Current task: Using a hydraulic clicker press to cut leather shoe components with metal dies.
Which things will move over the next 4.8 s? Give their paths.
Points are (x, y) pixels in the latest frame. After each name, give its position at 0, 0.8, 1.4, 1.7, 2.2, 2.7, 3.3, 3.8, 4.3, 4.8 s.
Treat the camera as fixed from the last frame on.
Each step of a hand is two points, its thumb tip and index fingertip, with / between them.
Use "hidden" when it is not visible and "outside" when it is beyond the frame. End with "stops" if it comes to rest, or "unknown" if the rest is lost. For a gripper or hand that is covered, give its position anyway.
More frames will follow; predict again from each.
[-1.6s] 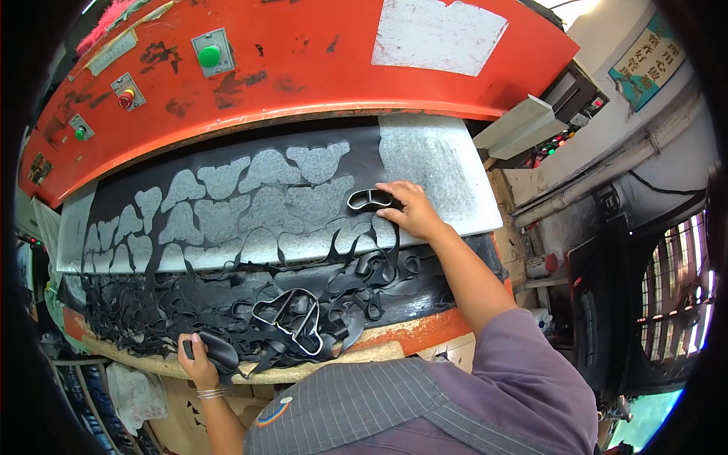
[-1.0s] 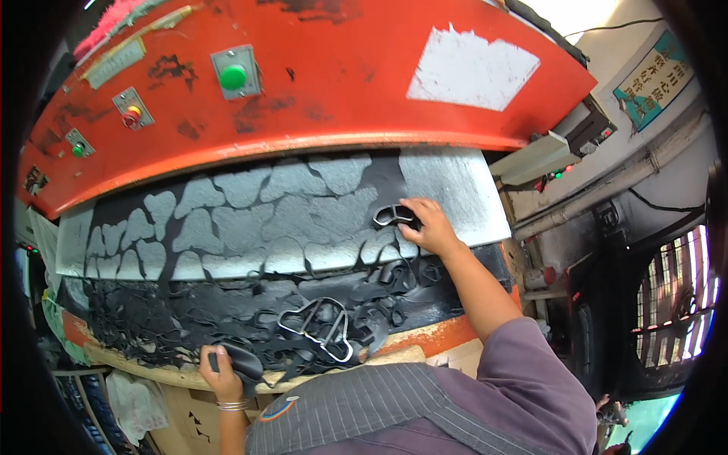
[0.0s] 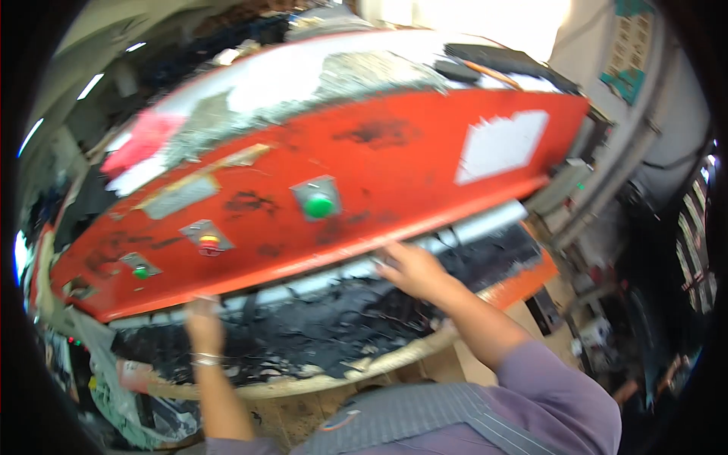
small curved metal cutting die: hidden (427, 219) (427, 202) (426, 212) (430, 212) (429, 213) (422, 209) (422, 209) (422, 209) (428, 195)
stack of black cut leather pieces: (207, 305) (354, 368) (351, 363) (352, 363) (355, 365) (351, 367) (164, 273) (328, 366) (335, 367) (347, 363)
sliding press table with cutting board: (313, 305) (334, 296) (361, 283) (348, 290) (348, 290) (348, 290) (348, 290) (347, 285) (352, 285) (356, 284)
left hand: (211, 305)/(211, 299) (372, 362)/(361, 366) (362, 358)/(356, 361) (363, 357)/(356, 360) (365, 358)/(358, 362) (365, 361)/(358, 363) (147, 263)/(137, 263) (335, 358)/(330, 359) (361, 365)/(359, 364) (359, 358)/(353, 362)
right hand: (375, 271)/(383, 254) (447, 270)/(438, 253) (436, 208)/(432, 193) (432, 218)/(425, 201) (437, 221)/(435, 201) (435, 221)/(434, 201) (303, 198)/(315, 170) (425, 348)/(431, 327) (433, 302)/(433, 288) (428, 207)/(431, 191)

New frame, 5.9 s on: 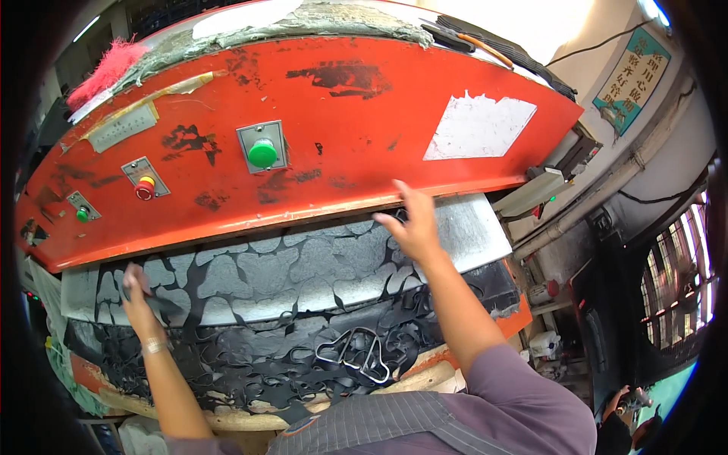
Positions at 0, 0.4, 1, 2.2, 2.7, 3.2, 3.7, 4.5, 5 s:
small curved metal cutting die: (402, 215) hidden hidden (398, 199) (394, 199) (396, 213) (403, 208) (411, 203) (438, 207)
stack of black cut leather pieces: (150, 300) (105, 296) (293, 402) (295, 406) (293, 405) (133, 278) (198, 359) (326, 422) (339, 408)
sliding press table with cutting board: (284, 316) (284, 316) (305, 309) (321, 308) (272, 327) (272, 327) (272, 327) (246, 370) (223, 397)
left hand: (128, 277)/(137, 271) (89, 275)/(95, 271) (319, 403)/(319, 399) (312, 401)/(307, 404) (310, 399)/(305, 403) (115, 250)/(117, 246) (206, 354)/(206, 354) (356, 411)/(351, 414) (379, 393)/(372, 392)
right hand: (376, 220)/(398, 181) (266, 250)/(285, 226) (391, 398)/(394, 375) (394, 217)/(399, 190) (397, 217)/(396, 192) (319, 229)/(326, 181) (296, 301)/(293, 271) (407, 209)/(417, 194) (442, 224)/(434, 206)

